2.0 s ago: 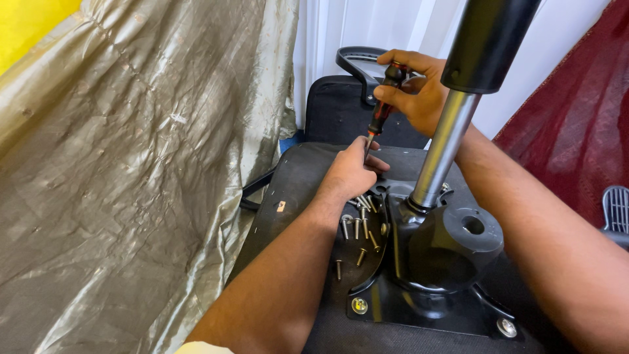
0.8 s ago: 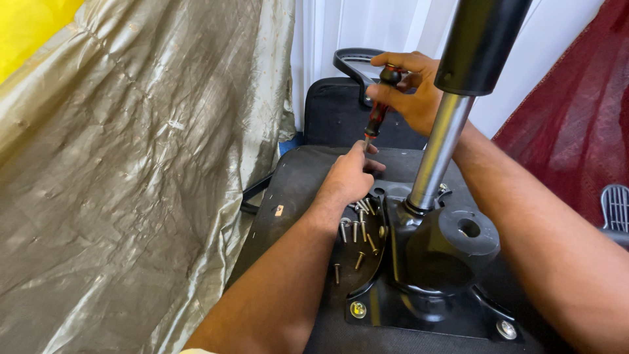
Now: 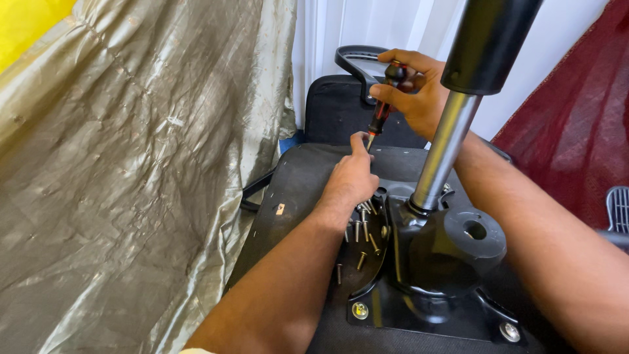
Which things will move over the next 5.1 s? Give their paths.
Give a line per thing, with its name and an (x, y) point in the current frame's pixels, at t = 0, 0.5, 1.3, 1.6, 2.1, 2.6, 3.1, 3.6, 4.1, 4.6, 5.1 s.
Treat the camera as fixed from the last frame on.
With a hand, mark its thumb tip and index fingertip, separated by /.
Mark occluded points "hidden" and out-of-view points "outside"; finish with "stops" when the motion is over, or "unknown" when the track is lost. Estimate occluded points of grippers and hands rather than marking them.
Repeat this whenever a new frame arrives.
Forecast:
left hand: (368, 178)/(363, 135) (366, 179)/(362, 137) (367, 176)/(361, 137) (367, 177)/(362, 139) (367, 176)/(361, 137) (365, 178)/(360, 136) (367, 177)/(362, 140) (367, 179)/(360, 138) (368, 180)/(369, 148) stops
right hand: (372, 92)/(378, 58) (384, 91)/(378, 53) (382, 83)/(376, 52) (374, 88)/(374, 56) (382, 90)/(370, 51) (374, 95)/(370, 59) (373, 94)/(374, 61) (373, 104)/(370, 59) (373, 96)/(376, 63) (381, 92)/(375, 57) (373, 93)/(378, 65)

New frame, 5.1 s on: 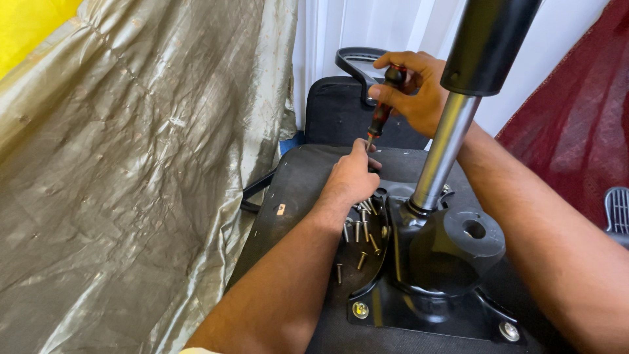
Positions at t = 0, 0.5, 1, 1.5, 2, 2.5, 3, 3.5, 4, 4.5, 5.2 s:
left hand: (367, 178)/(368, 150) (366, 180)/(369, 150) (368, 180)/(370, 152) (366, 169)/(363, 156) (354, 169)/(366, 161) (353, 171)/(366, 160) (354, 174)/(365, 160) (355, 168)/(363, 159) (356, 167)/(363, 160) (354, 168)/(363, 159) (352, 171)/(364, 161)
right hand: (373, 94)/(378, 66) (384, 97)/(379, 61) (378, 97)/(384, 69) (399, 84)/(386, 53) (390, 88)/(392, 62) (390, 81)/(391, 62) (392, 89)/(381, 53) (388, 92)/(377, 56) (388, 93)/(374, 56) (388, 96)/(375, 60) (381, 92)/(382, 59)

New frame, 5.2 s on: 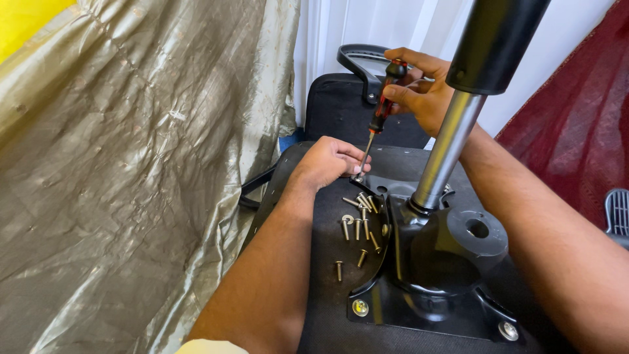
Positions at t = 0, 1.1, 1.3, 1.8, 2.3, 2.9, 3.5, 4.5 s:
red and black screwdriver: (380, 112) (382, 111) (383, 113) (377, 120) (382, 119) (391, 117) (389, 115) (396, 117)
right hand: (387, 90)/(388, 56) (392, 83)/(392, 53) (397, 92)/(391, 56) (382, 100)/(380, 72) (377, 95)/(386, 71) (385, 90)/(399, 70) (401, 92)/(400, 62) (400, 88)/(408, 65)

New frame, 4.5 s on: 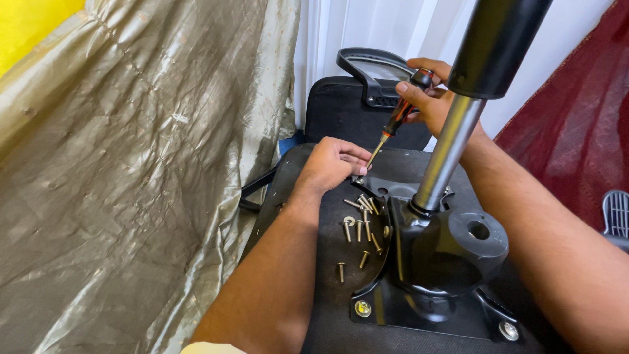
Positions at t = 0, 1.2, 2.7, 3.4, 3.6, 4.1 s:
red and black screwdriver: (397, 117) (386, 115) (377, 118) (376, 119) (376, 118) (383, 117)
right hand: (401, 88)/(409, 65) (394, 88)/(391, 58) (388, 99)/(382, 59) (385, 99)/(379, 63) (382, 98)/(377, 62) (390, 97)/(388, 61)

